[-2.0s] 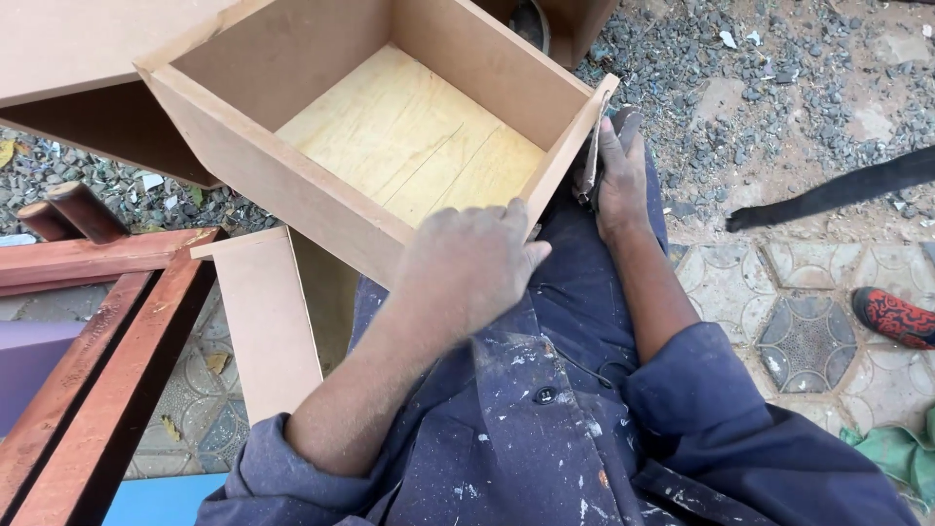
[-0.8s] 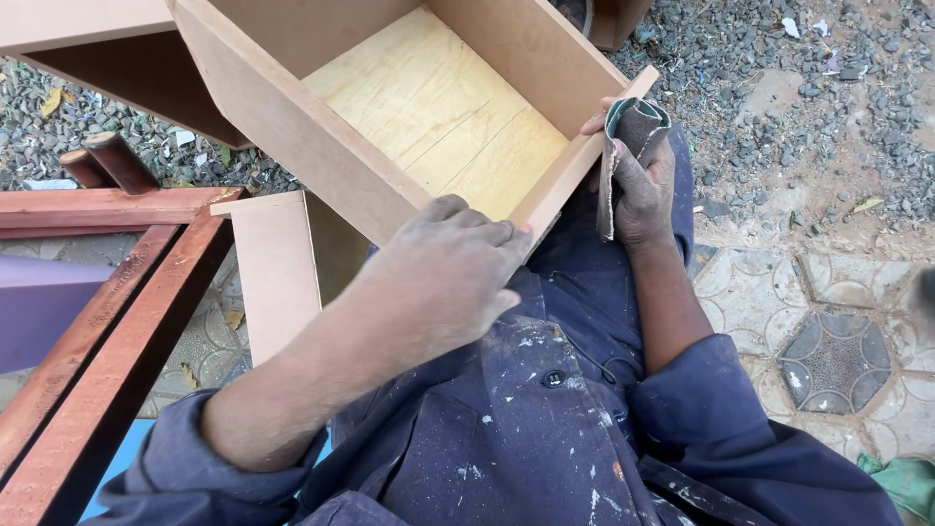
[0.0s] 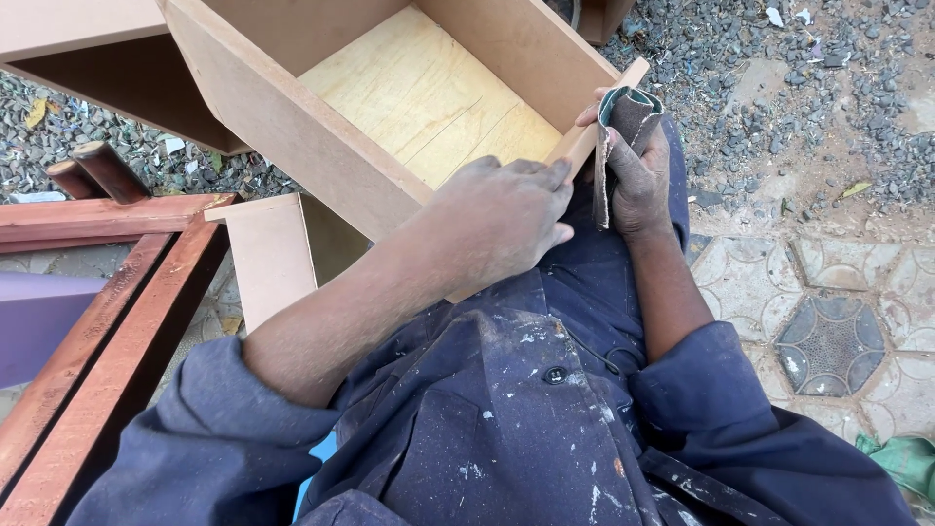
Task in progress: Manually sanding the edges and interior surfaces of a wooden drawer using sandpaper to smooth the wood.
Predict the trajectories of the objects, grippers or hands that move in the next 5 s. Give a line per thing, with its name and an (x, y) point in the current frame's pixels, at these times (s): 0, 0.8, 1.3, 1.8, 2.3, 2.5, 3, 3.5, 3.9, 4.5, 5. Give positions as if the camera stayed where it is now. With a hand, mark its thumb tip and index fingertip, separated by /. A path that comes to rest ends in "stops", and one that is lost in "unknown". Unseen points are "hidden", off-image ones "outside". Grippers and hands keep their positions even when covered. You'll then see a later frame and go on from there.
wooden drawer: (406, 99) (409, 99) (406, 104) (392, 101) (377, 105) (379, 105) (382, 101) (381, 102) (378, 97) (383, 98) (383, 88)
folded teal-backed sandpaper: (622, 134) (625, 133) (615, 136) (585, 228) (568, 243) (577, 222) (586, 214) (580, 227) (561, 263) (561, 265) (589, 200)
left hand: (571, 230)/(552, 204) (546, 312)/(525, 262) (496, 283)/(450, 238) (503, 272)/(471, 246) (488, 262)/(474, 256) (506, 273)/(479, 255) (512, 278)/(482, 250) (514, 283)/(483, 251) (484, 257)/(476, 258) (496, 255)/(477, 257) (523, 287)/(490, 255)
right hand: (609, 132)/(600, 111) (608, 132)/(599, 102) (594, 136)/(591, 111) (552, 242)/(575, 194) (524, 247)/(575, 213) (538, 226)/(593, 208) (543, 213)/(594, 188) (539, 225)/(591, 195) (524, 275)/(571, 232) (520, 278)/(553, 229) (548, 196)/(593, 176)

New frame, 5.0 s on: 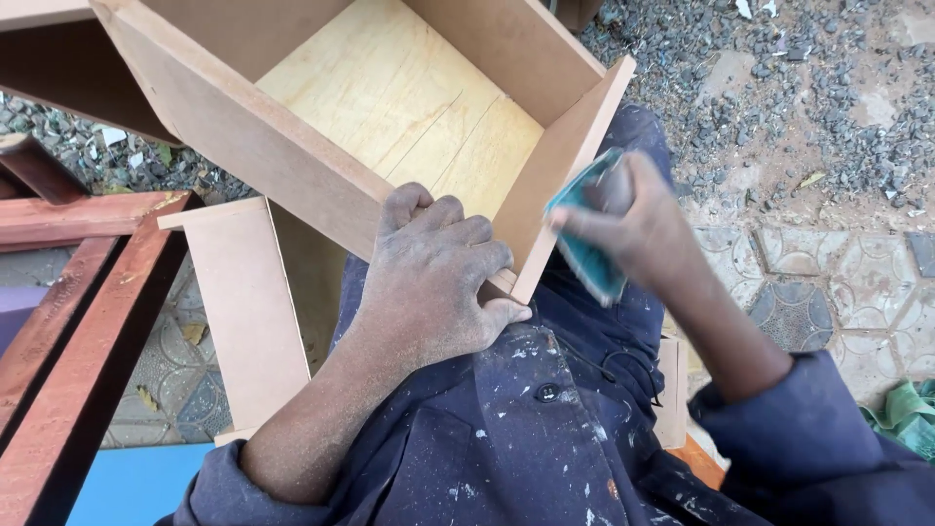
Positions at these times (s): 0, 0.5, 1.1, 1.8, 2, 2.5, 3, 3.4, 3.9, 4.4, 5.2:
folded teal-backed sandpaper: (593, 219) (583, 327) (557, 357) (558, 340) (575, 274) (580, 260) (603, 198) (590, 224) (588, 214) (630, 152) (611, 175)
left hand: (526, 311)/(494, 280) (527, 309)/(488, 273) (505, 284)/(499, 237) (517, 289)/(479, 268) (521, 308)/(483, 267) (539, 280)/(463, 278) (558, 248)/(475, 262) (562, 228)/(531, 208) (505, 247)/(474, 243) (511, 238)/(518, 189) (528, 201)/(497, 220)
right hand: (553, 216)/(595, 192) (559, 374)/(544, 247) (549, 372)/(497, 291) (542, 341)/(499, 291) (545, 298)/(528, 205) (560, 290)/(536, 186) (572, 209)/(591, 102) (564, 242)/(563, 140) (555, 235)/(558, 121) (601, 167)/(619, 61) (582, 194)/(589, 87)

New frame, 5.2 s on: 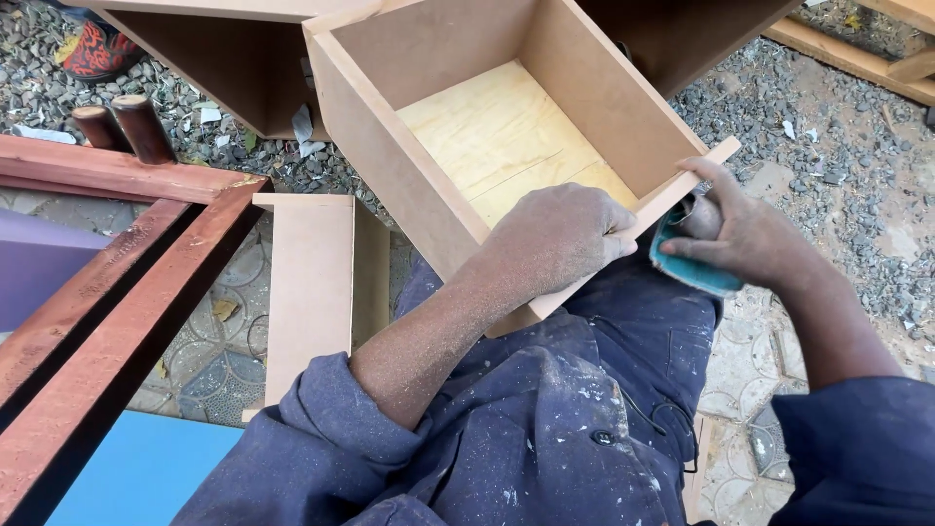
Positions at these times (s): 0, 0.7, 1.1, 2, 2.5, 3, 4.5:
wooden drawer: (500, 146) (490, 133) (491, 133) (487, 133) (489, 126) (498, 118) (486, 125)
folded teal-backed sandpaper: (691, 241) (787, 172) (728, 186) (759, 160) (758, 157) (731, 190) (755, 165)
left hand: (629, 246)/(596, 256) (627, 242)/(597, 236) (611, 264)/(618, 223) (608, 263)/(619, 224) (611, 260)/(620, 221) (630, 241)/(637, 216) (628, 228)/(589, 250)
right hand: (664, 252)/(682, 164) (759, 147)/(803, 139) (698, 174)/(746, 170) (732, 136)/(781, 132) (728, 140)/(783, 131) (696, 177)/(739, 169) (723, 141)/(768, 138)

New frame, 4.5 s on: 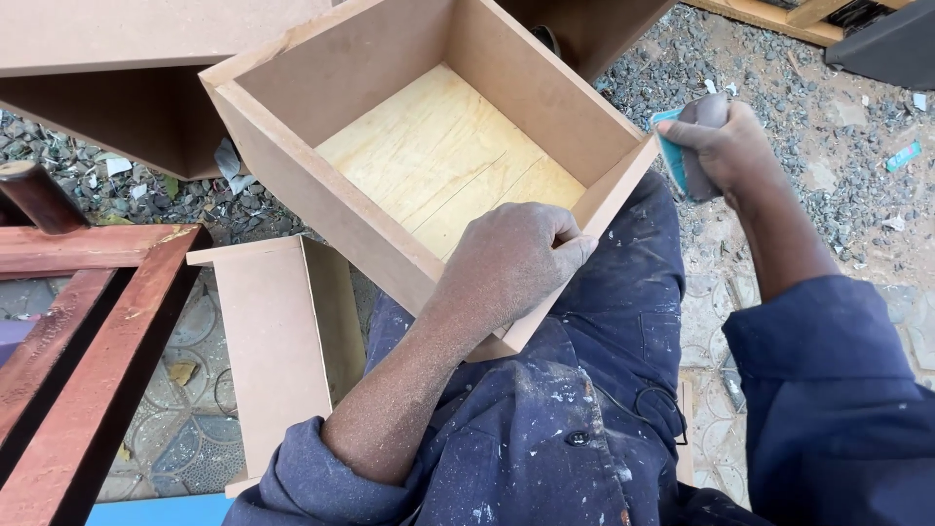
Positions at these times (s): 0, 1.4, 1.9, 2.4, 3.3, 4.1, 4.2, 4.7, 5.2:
wooden drawer: (427, 158) (444, 157) (434, 154) (432, 158) (437, 159) (460, 157) (461, 151) (460, 146) (462, 143)
folded teal-backed sandpaper: (694, 146) (666, 164) (653, 194) (692, 153) (630, 192) (547, 251) (531, 268) (541, 276) (545, 272)
left hand: (589, 241)/(554, 269) (600, 214)/(561, 252) (590, 214)/(565, 254) (582, 205)/(542, 245) (563, 189)/(558, 216) (552, 158)/(533, 143) (552, 153)/(529, 137) (549, 144)/(533, 137) (560, 159)/(550, 157)
right hand: (662, 128)/(702, 117) (643, 152)/(677, 129) (624, 194)/(661, 162) (666, 144)/(709, 121) (607, 192)/(619, 145) (533, 260)/(522, 245) (515, 273)/(513, 261) (522, 263)/(501, 265) (537, 259)/(527, 268)

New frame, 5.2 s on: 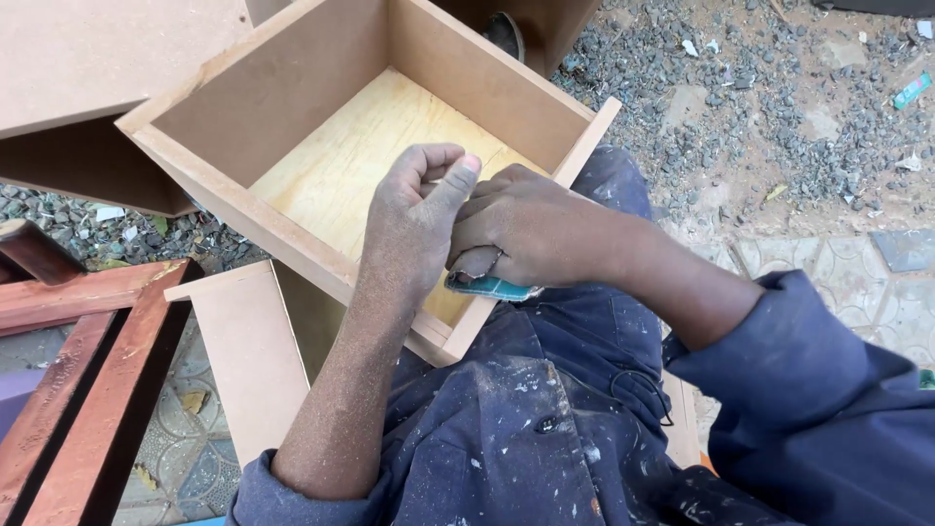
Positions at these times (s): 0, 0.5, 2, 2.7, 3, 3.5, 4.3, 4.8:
wooden drawer: (373, 158) (371, 159) (393, 161) (398, 165) (397, 168) (390, 192) (404, 206) (426, 176)
folded teal-backed sandpaper: (485, 273) (584, 132) (642, 198) (576, 324) (583, 296) (572, 355) (638, 294) (631, 269)
left hand: (471, 161)/(469, 158) (517, 201)/(506, 234) (500, 192)/(499, 222) (498, 190)/(499, 226) (496, 175)/(504, 204) (492, 190)/(499, 218) (502, 366)/(455, 297) (585, 263)/(545, 218)
right hand: (473, 262)/(468, 272) (567, 110)/(566, 106) (635, 169)/(674, 188) (553, 292)/(553, 304) (574, 270)/(571, 266) (544, 355)/(557, 330) (621, 262)/(611, 231) (621, 257)/(633, 254)

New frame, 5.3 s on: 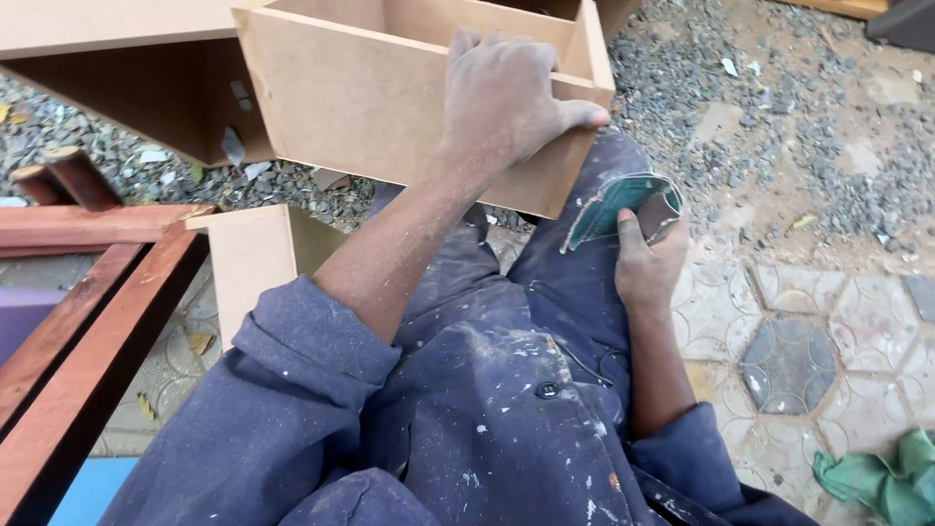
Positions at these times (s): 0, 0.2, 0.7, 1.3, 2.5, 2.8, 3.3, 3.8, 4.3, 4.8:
wooden drawer: (431, 76) (448, 73) (464, 68) (456, 67) (467, 71) (465, 72) (466, 74) (459, 59) (465, 68) (464, 71)
folded teal-backed sandpaper: (628, 207) (659, 211) (645, 200) (577, 148) (548, 209) (557, 203) (545, 200) (564, 178) (542, 193) (560, 208)
left hand: (608, 118)/(533, 97) (614, 141)/(545, 124) (639, 117)/(561, 101) (571, 68)/(520, 106) (560, 81)/(522, 123) (554, 78)/(520, 117) (553, 81)/(511, 123) (548, 89)/(523, 114) (552, 90)/(527, 117) (553, 91)/(521, 134)
right hand: (626, 211)/(651, 196) (650, 211)/(677, 193) (620, 195)/(664, 181) (542, 147)/(604, 127) (527, 208)/(574, 193) (532, 200)/(581, 191) (522, 214)/(563, 189) (534, 182)/(596, 153) (513, 198)/(571, 173) (533, 204)/(586, 201)

